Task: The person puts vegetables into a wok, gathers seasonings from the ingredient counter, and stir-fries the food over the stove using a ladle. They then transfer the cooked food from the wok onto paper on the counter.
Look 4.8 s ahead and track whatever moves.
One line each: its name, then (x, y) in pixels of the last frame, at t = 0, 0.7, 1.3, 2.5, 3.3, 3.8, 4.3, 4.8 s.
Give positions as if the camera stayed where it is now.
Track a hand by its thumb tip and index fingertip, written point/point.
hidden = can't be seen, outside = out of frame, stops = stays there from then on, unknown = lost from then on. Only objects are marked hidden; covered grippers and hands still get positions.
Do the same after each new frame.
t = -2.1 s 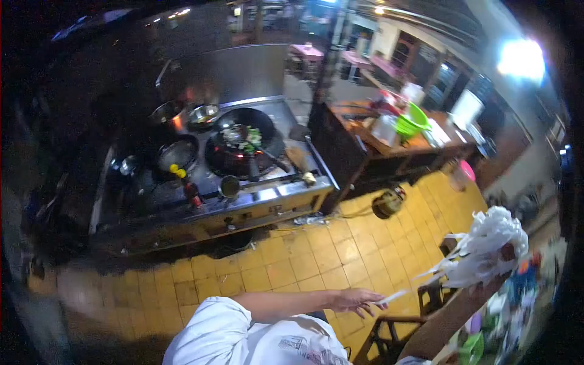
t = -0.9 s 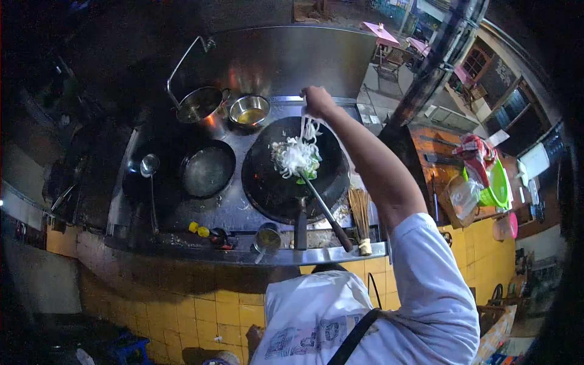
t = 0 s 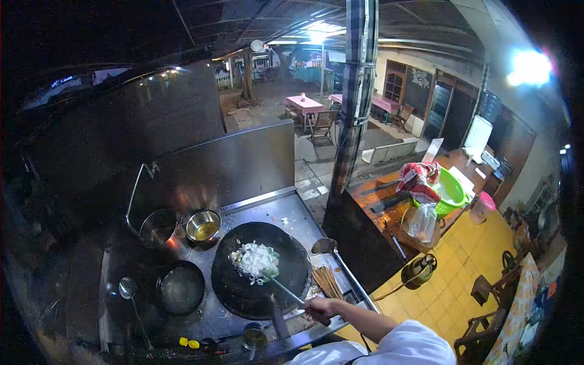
bunch of white flat noodles: (256, 261) (263, 263) (272, 277) (269, 279) (255, 268) (251, 278) (267, 288) (279, 277)
long steel ladle with dark grip: (288, 292) (289, 282) (303, 287) (296, 292) (285, 270) (291, 281) (294, 288) (306, 294)
large black wok: (259, 266) (263, 265) (273, 275) (270, 288) (257, 260) (255, 259) (269, 282) (277, 274)
left hand: (266, 364)/(267, 364) (284, 325)/(282, 331) (307, 311)/(308, 316) (320, 336)/(322, 339) (291, 315)/(292, 319) (289, 320)/(290, 322) (304, 308)/(304, 314) (298, 321)/(298, 326)
right hand: (302, 307)/(301, 310) (314, 302)/(314, 296) (345, 297)/(338, 293) (347, 305)/(336, 296) (322, 289)/(314, 274) (324, 295)/(318, 290) (341, 296)/(332, 291) (350, 306)/(341, 301)

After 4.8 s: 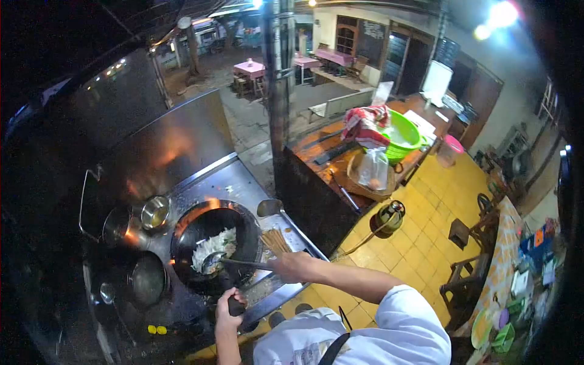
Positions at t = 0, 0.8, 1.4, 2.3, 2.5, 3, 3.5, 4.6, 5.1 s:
bunch of white flat noodles: (214, 249) (207, 252) (195, 247) (197, 246) (197, 245) (194, 248) (193, 258) (199, 259) (196, 246)
long steel ladle with dark grip: (242, 263) (238, 265) (232, 265) (227, 239) (229, 242) (213, 258) (224, 270) (227, 274) (226, 267)
large black wok: (215, 246) (200, 252) (180, 267) (184, 244) (184, 244) (179, 254) (177, 279) (180, 274) (183, 271)
left hand: (238, 292)/(238, 298) (241, 299)/(245, 300) (258, 310)/(261, 315) (240, 287)/(241, 288) (242, 287)/(243, 290) (241, 283)/(243, 288) (251, 303)/(256, 307) (234, 305)/(237, 309) (253, 320)/(257, 323)
right hand: (284, 272)/(276, 266) (282, 275)/(271, 265) (279, 274)/(268, 265) (260, 258)/(255, 246) (253, 266)/(253, 259) (256, 270)/(250, 265) (276, 276)/(266, 271) (265, 291)/(265, 287) (270, 294)/(263, 281)

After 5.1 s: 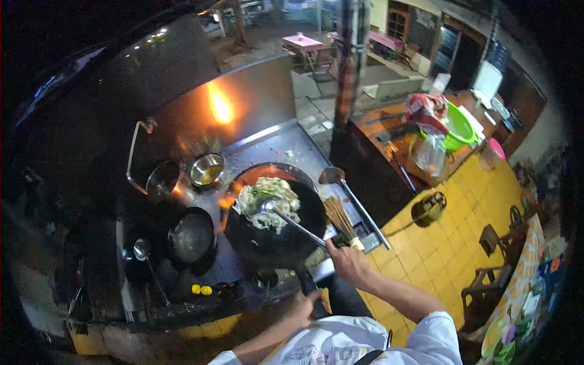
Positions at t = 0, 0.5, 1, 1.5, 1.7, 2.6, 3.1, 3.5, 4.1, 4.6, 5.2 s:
long steel ladle with dark grip: (298, 226) (296, 209) (297, 211) (445, 279) (487, 313) outside (482, 363) outside outside hidden outside
large black wok: (275, 222) (255, 211) (281, 205) (393, 257) hidden hidden hidden hidden hidden hidden hidden
left hand: (315, 284)/(317, 288) (309, 274)/(309, 279) (294, 260)/(300, 263) (423, 318)/(420, 321) (459, 344)/(455, 344) outside (473, 362)/(473, 359) outside outside outside outside
right hand: (340, 257)/(334, 244) (343, 244)/(334, 226) (323, 247)/(324, 234) (423, 333)/(434, 320) (441, 360)/(453, 352) outside unknown

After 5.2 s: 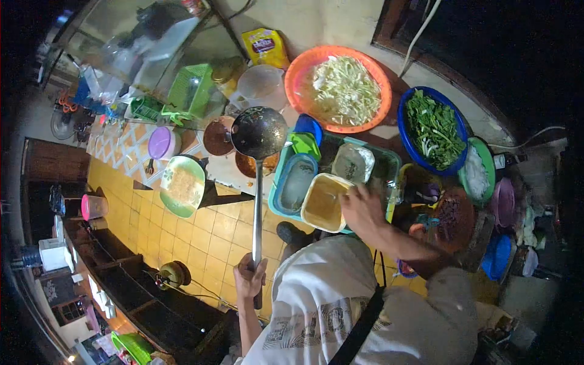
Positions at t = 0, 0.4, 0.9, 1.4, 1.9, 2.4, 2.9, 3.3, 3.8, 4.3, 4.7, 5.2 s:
long steel ladle with dark grip: (258, 201) (240, 223) (237, 222) (239, 225) (244, 225) (255, 231) (252, 227) (256, 223) (256, 225) (260, 227) (240, 227) (238, 240)
small white plastic spoon: hidden hidden hidden (332, 199) (328, 210) (305, 195) (322, 201) (326, 202) (326, 214) (315, 197) (292, 182) (291, 187)
left hand: (265, 261)/(262, 263) (251, 278)/(249, 278) (245, 276)/(243, 277) (245, 278)/(243, 277) (244, 280)/(241, 282) (241, 296)/(237, 297) (242, 291)/(238, 295) (245, 287)/(240, 291) (243, 288)/(237, 291) (242, 293)/(237, 297) (239, 294)/(235, 298) (246, 302)/(245, 303)
right hand: (351, 206)/(352, 196) (329, 199)/(331, 199) (329, 198)/(333, 198) (330, 204)/(331, 203) (340, 208)/(337, 206) (337, 192)/(338, 192) (327, 204)/(329, 205) (329, 205)/(330, 206) (342, 209)/(342, 210) (342, 194)/(343, 191) (298, 171)/(301, 171) (300, 177)/(299, 177)

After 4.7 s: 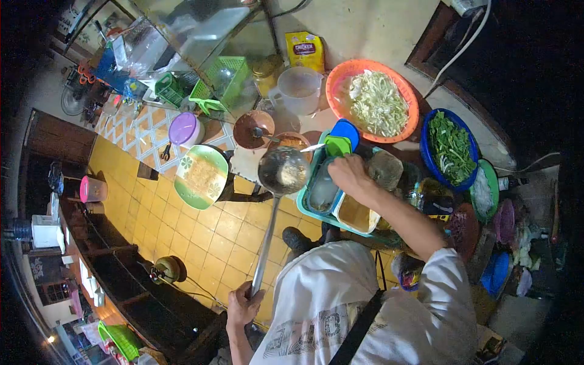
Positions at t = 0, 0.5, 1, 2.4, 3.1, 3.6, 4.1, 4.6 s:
long steel ladle with dark grip: (272, 222) (266, 236) (277, 241) (280, 237) (344, 250) (363, 250) (377, 262) (378, 266)
small white plastic spoon: (330, 182) (324, 188) (325, 193) hidden hidden hidden hidden hidden
sauce bottle with orange cap: (433, 240) (433, 240) (433, 240) (433, 240) (433, 240) (450, 239) (449, 247) (447, 246)
left hand: (263, 292)/(258, 296) (269, 301)/(266, 302) (282, 307)/(278, 309) (276, 306)/(272, 306) (307, 305)/(305, 301) (318, 307)/(313, 306) (331, 313)/(327, 309) (336, 316)/(331, 306)
right hand: (338, 171)/(340, 172) (333, 179)/(332, 178) (340, 177)/(337, 176) (344, 213)/(342, 206) (415, 232)/(439, 242) (433, 243)/(463, 242) (444, 266)/(454, 234) (445, 260)/(447, 236)

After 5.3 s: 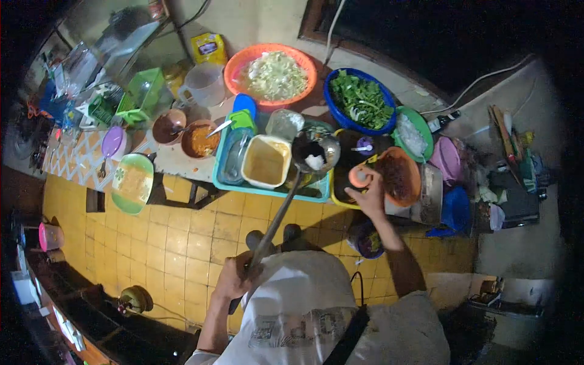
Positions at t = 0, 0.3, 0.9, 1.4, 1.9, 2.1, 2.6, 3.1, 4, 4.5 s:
long steel ladle with dark grip: (287, 201) (283, 193) (294, 191) (308, 197) (308, 200) (315, 192) (348, 156) (354, 158) outside outside
dark sauce bottle with purple cap: (364, 147) (364, 147) (369, 145) (383, 132) (368, 148) (368, 146) (373, 150) (373, 150) hidden hidden
handful of shredded chicken: hidden hidden hidden hidden hidden hidden hidden (417, 203) (423, 164) outside
left hand: (259, 268)/(257, 261) (261, 267)/(256, 267) (275, 271)/(267, 268) (282, 268)/(276, 262) (280, 262)/(276, 260) (291, 251)/(285, 255) (346, 225)/(337, 225) (365, 223)/(357, 223) outside outside
right hand: (351, 188)/(367, 168) (375, 180)/(378, 178) (358, 150)/(369, 133) (352, 140)/(350, 133) (356, 155)/(357, 133) (360, 155)/(367, 136) (421, 174)/(425, 166) (411, 206)/(412, 202) (419, 160)/(418, 152) outside

